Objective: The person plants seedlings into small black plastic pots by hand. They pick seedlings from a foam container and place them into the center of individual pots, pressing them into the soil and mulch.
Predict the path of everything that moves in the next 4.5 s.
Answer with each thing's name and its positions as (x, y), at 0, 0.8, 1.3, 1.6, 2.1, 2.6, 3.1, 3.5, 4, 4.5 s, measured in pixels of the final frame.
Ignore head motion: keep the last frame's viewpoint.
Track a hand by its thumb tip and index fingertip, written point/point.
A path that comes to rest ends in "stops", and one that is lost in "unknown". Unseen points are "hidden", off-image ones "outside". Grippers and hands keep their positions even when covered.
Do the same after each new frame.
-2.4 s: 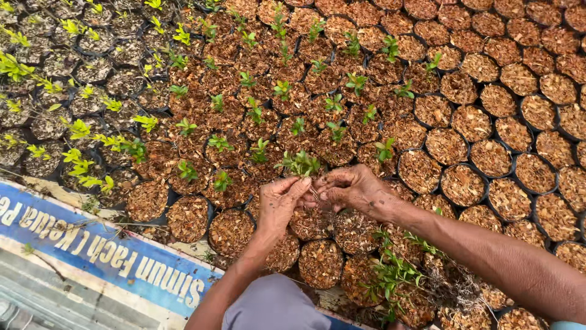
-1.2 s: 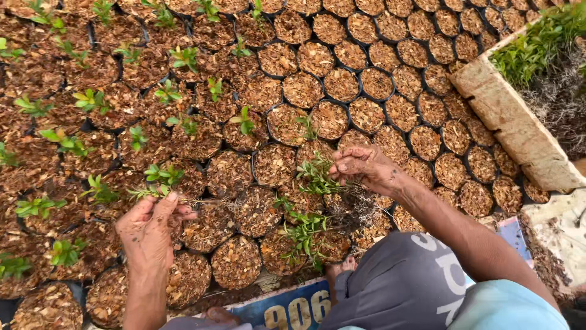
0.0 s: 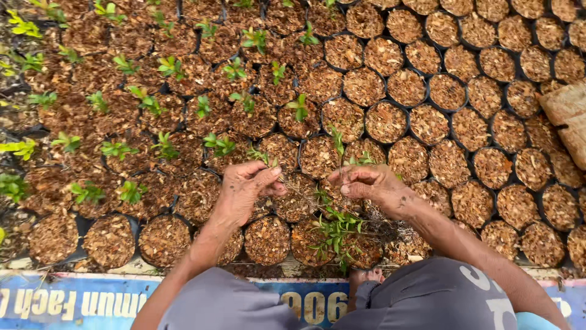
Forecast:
small dark-leaved seedling: (266, 161) (106, 243) outside outside outside outside outside outside (17, 257) (36, 230)
left hand: (281, 176)/(281, 180) (141, 243)/(141, 240) outside outside outside outside/(12, 278) outside (11, 276)/(9, 275) (44, 254)/(50, 254) (61, 237)/(57, 232)
right hand: (342, 195)/(340, 193) (179, 242)/(172, 240) (58, 266)/(52, 240) (77, 254)/(68, 234) (95, 252)/(103, 226) (97, 249)/(93, 221) (74, 244)/(76, 237) (90, 237)/(92, 234) (81, 245)/(85, 238) (42, 265)/(17, 226)

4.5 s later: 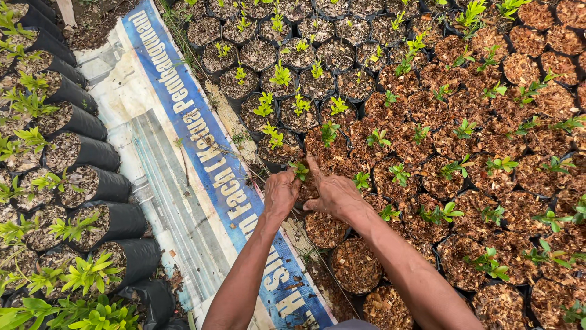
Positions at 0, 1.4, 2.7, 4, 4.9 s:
small dark-leaved seedling: (299, 171) (312, 171) stops
green seedling with broad top leaves: hidden hidden outside outside (554, 280)
left hand: (297, 184)/(297, 177) (297, 192)/(305, 175) outside outside (554, 320)/(551, 296)
right hand: (304, 211)/(313, 169) (325, 193)/(325, 164) outside outside outside/(504, 318)

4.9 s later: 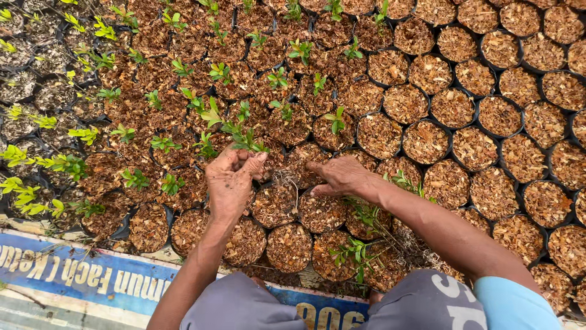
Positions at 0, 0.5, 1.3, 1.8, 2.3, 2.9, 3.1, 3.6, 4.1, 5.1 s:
green seedling with broad top leaves: (240, 138) (221, 142) (232, 144) (242, 143) (255, 153) (302, 149) (298, 146) (301, 152) (297, 149) (312, 159)
left hand: (263, 162)/(254, 147) (247, 156)/(246, 156) (265, 156)/(262, 155) (277, 155)/(274, 156) (284, 160)/(284, 165) (301, 170)/(303, 168) (300, 172)/(304, 166) (303, 169)/(295, 183) (291, 167)/(290, 183) (303, 181)/(305, 170)
right hand: (316, 195)/(313, 170) (316, 192)/(325, 180) (313, 196)/(321, 183) (313, 197)/(322, 184) (312, 202)/(328, 192) (313, 199)/(318, 178) (315, 196)/(315, 163) (319, 199)/(320, 176) (324, 180)/(326, 147) (326, 177)/(318, 143)

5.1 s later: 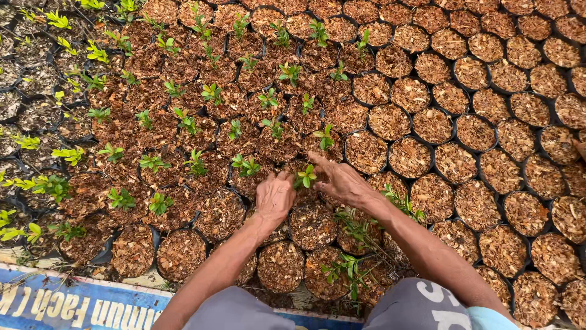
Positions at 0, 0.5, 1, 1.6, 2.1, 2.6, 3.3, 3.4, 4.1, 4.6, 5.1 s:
slender light-green seedling: hidden hidden hidden (255, 182) (164, 215) (193, 229) (136, 232) (136, 234) (112, 284) (102, 271) (102, 271)
bunch of bare-root seedlings: (385, 225) (376, 211) (378, 206) (313, 203) (312, 203) (328, 222) stops
left hand: (294, 197)/(296, 186) (285, 199)/(281, 185) (326, 225)/(330, 218) (278, 210)/(257, 186) (200, 221)/(188, 203) (218, 247)/(206, 229) (184, 239)/(180, 231) (182, 240)/(181, 235) (153, 260)/(151, 256) (147, 248)/(146, 249) (151, 251)/(145, 249)
right hand: (317, 192)/(309, 159) (372, 231)/(375, 231) (389, 187)/(392, 187) (318, 209)/(320, 200) (341, 208)/(338, 205) (273, 218)/(281, 217) (194, 257)/(195, 243) (192, 270)/(224, 261) (223, 244)/(213, 211) (216, 246)/(232, 220) (222, 245)/(237, 225)

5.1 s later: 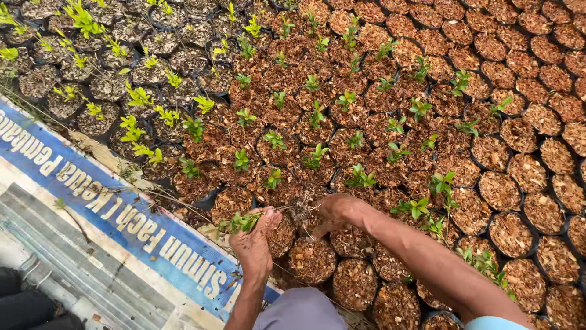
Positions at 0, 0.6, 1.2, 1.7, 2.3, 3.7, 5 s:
slender light-green seedling: (243, 222) (244, 217) (269, 228) (319, 195) (320, 199) (321, 208) (321, 208)
bunch of bare-root seedlings: (483, 269) (483, 269) (483, 269) (483, 269) (483, 269) (489, 277) (501, 276)
left hand: (272, 220)/(267, 216) (254, 222)/(265, 215) (293, 225)/(289, 218) (310, 214)/(309, 224) (313, 217)/(319, 215) (370, 270)/(374, 259) (307, 245)/(306, 256)
right hand: (316, 239)/(334, 226) (318, 238)/(316, 226) (318, 249)/(337, 240) (316, 243)/(325, 217) (340, 214)/(335, 211) (467, 264)/(453, 254) (313, 252)/(298, 245)

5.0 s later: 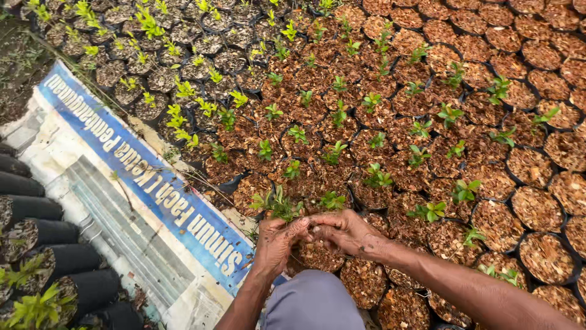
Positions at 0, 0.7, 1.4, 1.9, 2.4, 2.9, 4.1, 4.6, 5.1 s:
leafy green seedling: (277, 206) (186, 218) (190, 205) (209, 207) (203, 206) (237, 195) (239, 186) (245, 201) hidden
left hand: (309, 227)/(308, 239) (210, 218)/(206, 213) (217, 210)/(213, 208) (213, 218)/(219, 209) (213, 214)/(214, 207) (244, 204)/(245, 208) (223, 204)/(217, 194) (236, 207)/(240, 197) unknown
right hand: (316, 237)/(303, 230) (259, 228)/(249, 198) (269, 211)/(262, 201) (259, 214)/(264, 206) (266, 222)/(267, 210) (257, 222)/(267, 211) (255, 195)/(256, 186) (261, 205)/(249, 167) (415, 240)/(421, 246)

